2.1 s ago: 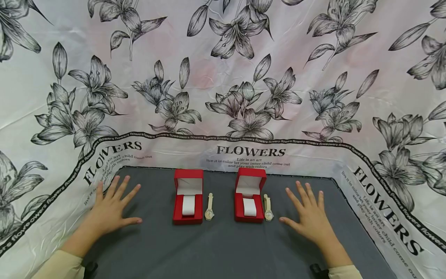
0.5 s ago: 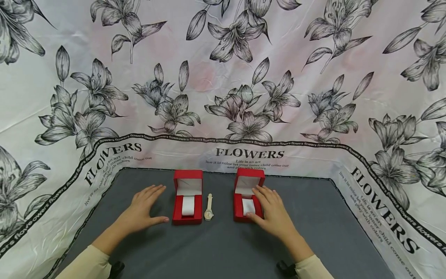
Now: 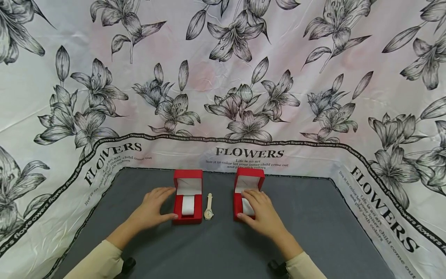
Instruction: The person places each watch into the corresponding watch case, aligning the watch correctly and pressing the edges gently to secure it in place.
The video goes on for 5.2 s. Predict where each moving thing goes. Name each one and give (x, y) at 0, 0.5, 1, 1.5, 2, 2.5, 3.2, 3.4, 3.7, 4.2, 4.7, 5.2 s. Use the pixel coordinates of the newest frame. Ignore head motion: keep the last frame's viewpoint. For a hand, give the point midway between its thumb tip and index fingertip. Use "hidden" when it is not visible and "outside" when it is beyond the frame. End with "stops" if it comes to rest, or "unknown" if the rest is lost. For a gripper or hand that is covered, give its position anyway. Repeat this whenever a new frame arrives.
cream wristwatch: (208, 213) (208, 213) (208, 213) (208, 213) (208, 213) (208, 213) (206, 213) (207, 212) (208, 211) (209, 209) (209, 207) (208, 204)
left hand: (181, 201) (185, 201) (190, 203) stops
right hand: (243, 203) (234, 206) (225, 208) (218, 209) (215, 210) (214, 212) (211, 210) (212, 210) (213, 208) (214, 206) (214, 203) (213, 201)

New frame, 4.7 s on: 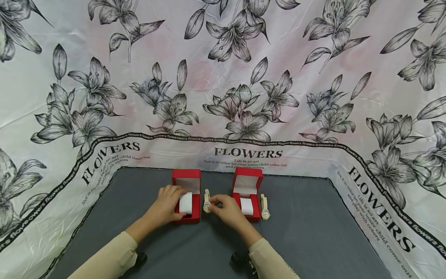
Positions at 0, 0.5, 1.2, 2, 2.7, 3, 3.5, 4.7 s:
cream wristwatch: (207, 207) (205, 204) (203, 202) (199, 201) (196, 194) (196, 194) (197, 195) (198, 200)
left hand: (190, 202) (192, 202) (197, 203) (199, 204) (196, 198) (196, 197) (196, 196) (198, 199)
right hand: (212, 203) (211, 201) (208, 198) (205, 196) (204, 201) (204, 203) (204, 202) (206, 199)

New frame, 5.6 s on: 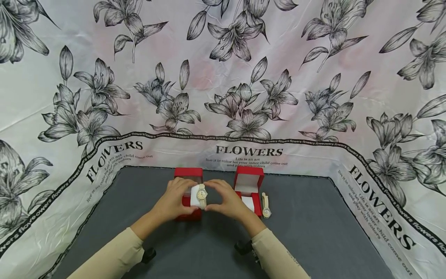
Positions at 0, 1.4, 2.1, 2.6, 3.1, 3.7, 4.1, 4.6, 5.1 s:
cream wristwatch: (201, 195) (204, 197) (202, 196) (201, 196) (202, 195) (197, 195) (197, 195) (191, 194) (189, 196)
left hand: (202, 195) (204, 197) (203, 196) (201, 197) (202, 196) (199, 196) (198, 195) (192, 194) (190, 196)
right hand: (208, 195) (210, 197) (208, 196) (209, 196) (208, 196) (205, 195) (206, 195) (201, 193) (198, 195)

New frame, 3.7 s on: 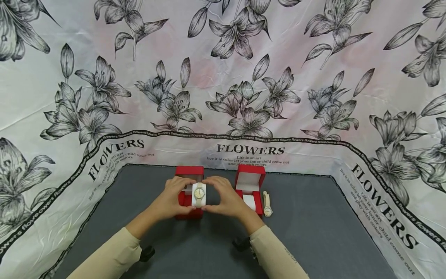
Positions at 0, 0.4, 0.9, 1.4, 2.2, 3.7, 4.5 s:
cream wristwatch: (199, 194) (198, 193) (192, 193) (190, 194) (189, 197) stops
white watch cushion: (199, 195) (197, 195) (192, 194) (190, 196) (189, 199) stops
left hand: (200, 194) (199, 194) (193, 193) (191, 194) (190, 198) stops
right hand: (206, 194) (207, 193) (202, 192) (199, 194) (197, 197) stops

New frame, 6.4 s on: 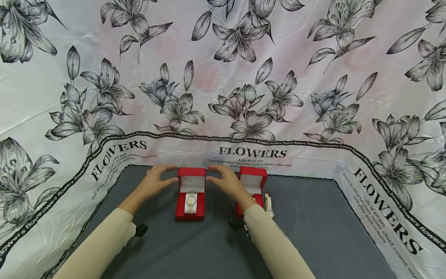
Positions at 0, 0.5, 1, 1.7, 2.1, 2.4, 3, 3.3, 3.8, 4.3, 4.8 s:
left hand: (182, 173) (184, 172) (184, 172) (183, 178) (183, 182) (183, 184) (182, 187) (182, 189) (181, 190) (182, 190) (182, 194)
right hand: (211, 172) (208, 172) (207, 174) (207, 179) (207, 182) (207, 184) (207, 188) (207, 189) (207, 189) (207, 190) (206, 193)

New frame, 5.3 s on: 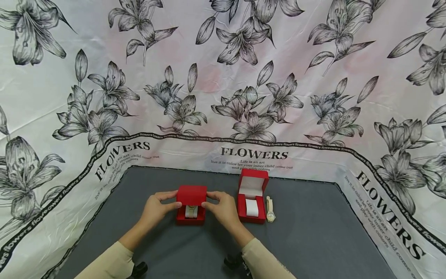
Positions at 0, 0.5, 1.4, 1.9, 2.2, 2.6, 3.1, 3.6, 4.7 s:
left hand: (184, 197) (185, 201) (185, 204) (185, 204) (185, 204) (190, 199) (205, 201) (228, 206) (253, 201)
right hand: (207, 197) (208, 201) (208, 204) (209, 205) (210, 208) (214, 210) (228, 209) (246, 204) (275, 198)

